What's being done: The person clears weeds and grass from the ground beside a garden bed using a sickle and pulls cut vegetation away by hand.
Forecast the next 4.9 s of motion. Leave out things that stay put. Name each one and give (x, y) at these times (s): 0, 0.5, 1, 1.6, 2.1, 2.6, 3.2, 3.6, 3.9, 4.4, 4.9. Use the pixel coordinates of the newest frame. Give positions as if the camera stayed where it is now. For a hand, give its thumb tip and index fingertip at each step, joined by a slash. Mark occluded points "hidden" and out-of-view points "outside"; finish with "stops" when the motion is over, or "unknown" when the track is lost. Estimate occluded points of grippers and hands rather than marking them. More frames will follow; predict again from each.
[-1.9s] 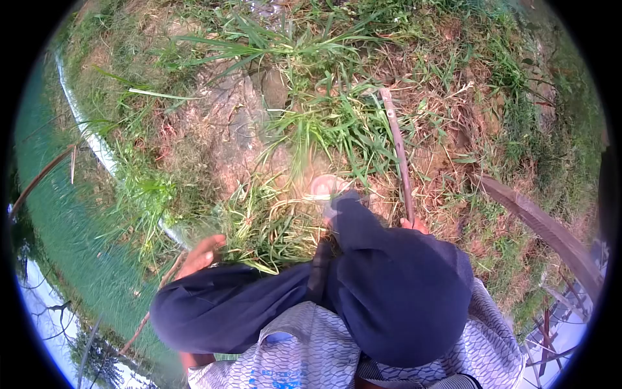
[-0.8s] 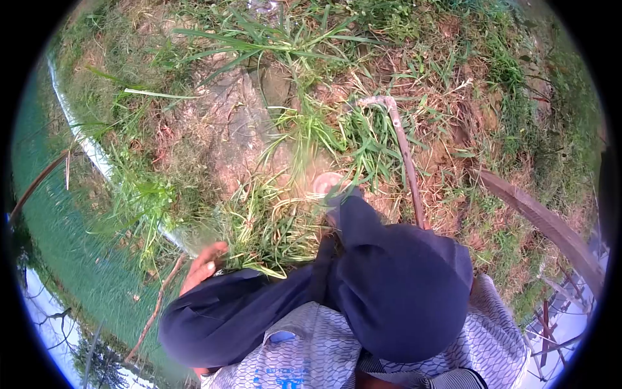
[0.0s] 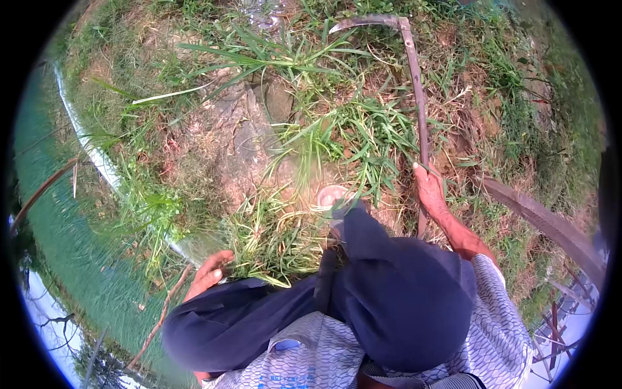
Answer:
sickle with wooden handle: (419, 89) (424, 143) (352, 95) (276, 73) (263, 87) (278, 47) (281, 66) (326, 117) (283, 92) (319, 157) (213, 146)
broad-bladed grass clump: (292, 58) (344, 106) (340, 100) stops
bunch of thin wispy grass: hidden hidden (174, 76) (174, 76) (172, 82) (163, 69) (153, 97) (209, 182) (230, 204) hidden hidden
left hand: (221, 275)/(229, 255) (222, 277)/(230, 260) (217, 285)/(221, 266) (215, 197)/(215, 168) (187, 92)/(182, 97) (173, 76)/(164, 72) (166, 102)/(159, 92) (215, 170)/(206, 172) (215, 175)/(204, 150) (225, 227)/(224, 219) (189, 211)/(167, 193)
right hand: (416, 165)/(415, 170) (434, 227)/(434, 227) (373, 161)/(379, 162) (307, 129)/(316, 139) (316, 152)/(325, 155) (310, 115)/(324, 121) (330, 142)/(340, 142) (378, 181)/(386, 175) (340, 163)/(353, 159) (384, 210)/(395, 202) (286, 178)/(298, 168)

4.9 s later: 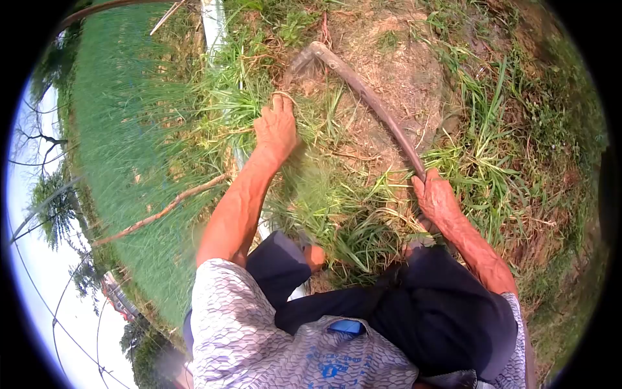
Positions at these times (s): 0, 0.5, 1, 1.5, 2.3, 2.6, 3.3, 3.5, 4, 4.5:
sickle with wooden handle: (369, 97) (428, 129) (425, 157) (337, 111) (457, 98) (416, 81) (405, 52) (378, 53) (421, 73) (327, 54)
leafy bright green weeds: (255, 112) (270, 152) (272, 200) (258, 163) (341, 169) hidden hidden hidden hidden hidden
bushy green grass tuft: (238, 68) (238, 68) (238, 68) (238, 68) (238, 68) (238, 68) (238, 68) (238, 68) (238, 68) (224, 87)
left hand: (291, 134)/(282, 100) (291, 154)/(285, 147) (312, 219)/(310, 212) (272, 154)/(271, 143) (339, 159)/(340, 143) (318, 86)/(296, 75) (312, 101)/(314, 76) (285, 70)/(282, 39) (293, 133)/(288, 131) (253, 69)/(242, 56)
right hand: (417, 183)/(430, 183) (455, 211)/(463, 207) (465, 236)/(472, 232) (388, 181)/(401, 178) (469, 212)/(476, 212) (440, 174)/(450, 174) (434, 156)/(443, 156) (413, 144)/(424, 144) (463, 188)/(473, 191) (351, 132)/(368, 135)

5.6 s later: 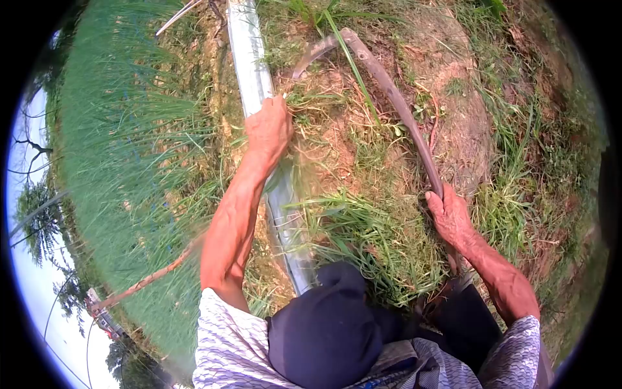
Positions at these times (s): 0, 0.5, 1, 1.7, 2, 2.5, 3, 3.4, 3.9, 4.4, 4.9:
sickle with wooden handle: (399, 105) (420, 151) (429, 106) (486, 116) (456, 72) (419, 70) (429, 49) (377, 61) (465, 186) (501, 158) (490, 159)
long-leaved grass tuft: (319, 18) (319, 18) (319, 18) (319, 18) (321, 11) (279, 47) (253, 58) (245, 60) (333, 234) (351, 182) hidden
left hand: (286, 110)/(280, 110) (307, 155)/(306, 154) (308, 124)/(296, 128) (369, 146)/(372, 131) (340, 38)/(338, 17) (315, 39)/(304, 50) (283, 57)/(280, 38) (271, 52)/(267, 55) (340, 207)/(343, 200) (353, 98)/(348, 88) (394, 249)/(396, 239)
right hand: (429, 195)/(438, 193) (453, 248)/(459, 246) (443, 201)/(452, 200) (491, 219)/(490, 226) (471, 177)/(473, 184) (443, 157)/(452, 158) (447, 163)/(454, 168) (405, 141)/(417, 146) (487, 270)/(493, 270) (492, 262)/(492, 265) (489, 258)/(494, 257)

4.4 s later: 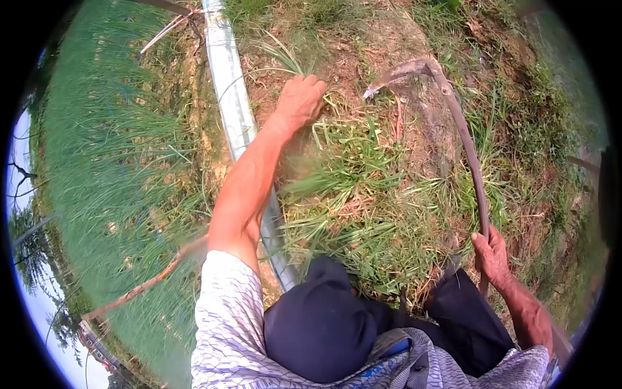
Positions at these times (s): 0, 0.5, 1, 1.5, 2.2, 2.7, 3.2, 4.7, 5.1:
sickle with wooden handle: (466, 136) (456, 141) (424, 88) (397, 48) (352, 14) (377, 51) (391, 61) (320, 47) (308, 44)
left hand: (321, 101)/(315, 93) (374, 236)/(374, 226) (282, 159)/(277, 157) (276, 204)/(280, 195) (244, 227)/(248, 210) (214, 180)/(205, 174) (209, 182)/(210, 183) (293, 265)/(295, 265) (303, 329)/(304, 331)
right hand: (474, 234)/(476, 239) (471, 233)/(477, 232) (481, 169)/(489, 170) (502, 106)/(516, 107) (469, 98)/(475, 94) (409, 130)/(418, 131) (406, 132)/(414, 134) (370, 111)/(377, 110) (367, 102)/(373, 100)

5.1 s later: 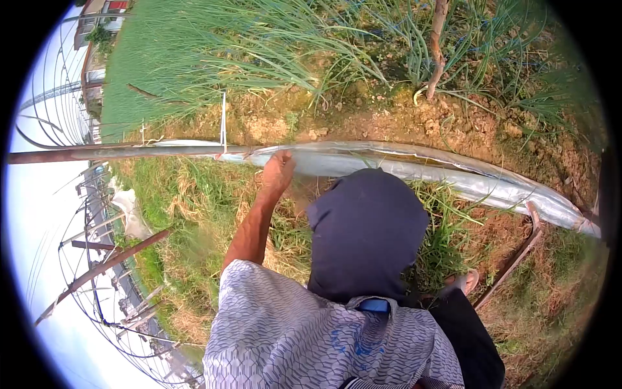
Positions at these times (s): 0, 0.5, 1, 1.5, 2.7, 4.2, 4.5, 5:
sickle with wooden handle: (519, 258) (523, 258) (525, 254) (529, 243) (522, 255) (471, 344) (471, 348) (464, 333)
left hand: (296, 161)/(291, 157) (297, 137)/(289, 133) (290, 135)/(286, 136) (271, 203)/(259, 190) (321, 185)/(324, 179) (515, 291)/(519, 286) (508, 309)/(511, 302) (517, 317)/(520, 313)
right hand: (463, 270)/(461, 270) (469, 271)/(469, 272) (457, 268)/(473, 267) (457, 240)/(470, 239) (455, 225)/(460, 231) (444, 350)/(436, 351) (453, 344)/(444, 341) (443, 329)/(436, 327)

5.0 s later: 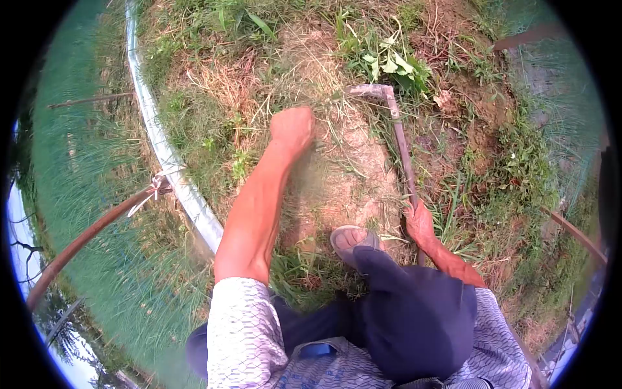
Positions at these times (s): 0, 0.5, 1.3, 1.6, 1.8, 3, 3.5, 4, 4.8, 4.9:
sickle with wooden handle: (401, 141) (401, 142) (438, 132) (377, 110) (361, 120) (398, 161) (335, 157) (323, 150) (305, 60) (303, 67)
left hand: (309, 121)/(300, 122) (324, 126)/(313, 132) (295, 124)/(297, 111) (266, 128)/(262, 108) (265, 133)/(262, 133) (315, 247)/(318, 235) (258, 200)/(255, 195) (270, 226)/(271, 208) (239, 110)/(216, 84) (236, 113)/(217, 102)
right hand: (404, 203)/(411, 204) (404, 214)/(408, 215) (434, 202)/(432, 214) (396, 177)/(403, 181) (387, 182)/(396, 181) (426, 224)/(435, 221) (386, 207)/(394, 199) (379, 207)/(388, 201) (330, 113)/(347, 110) (330, 119)/(345, 116)

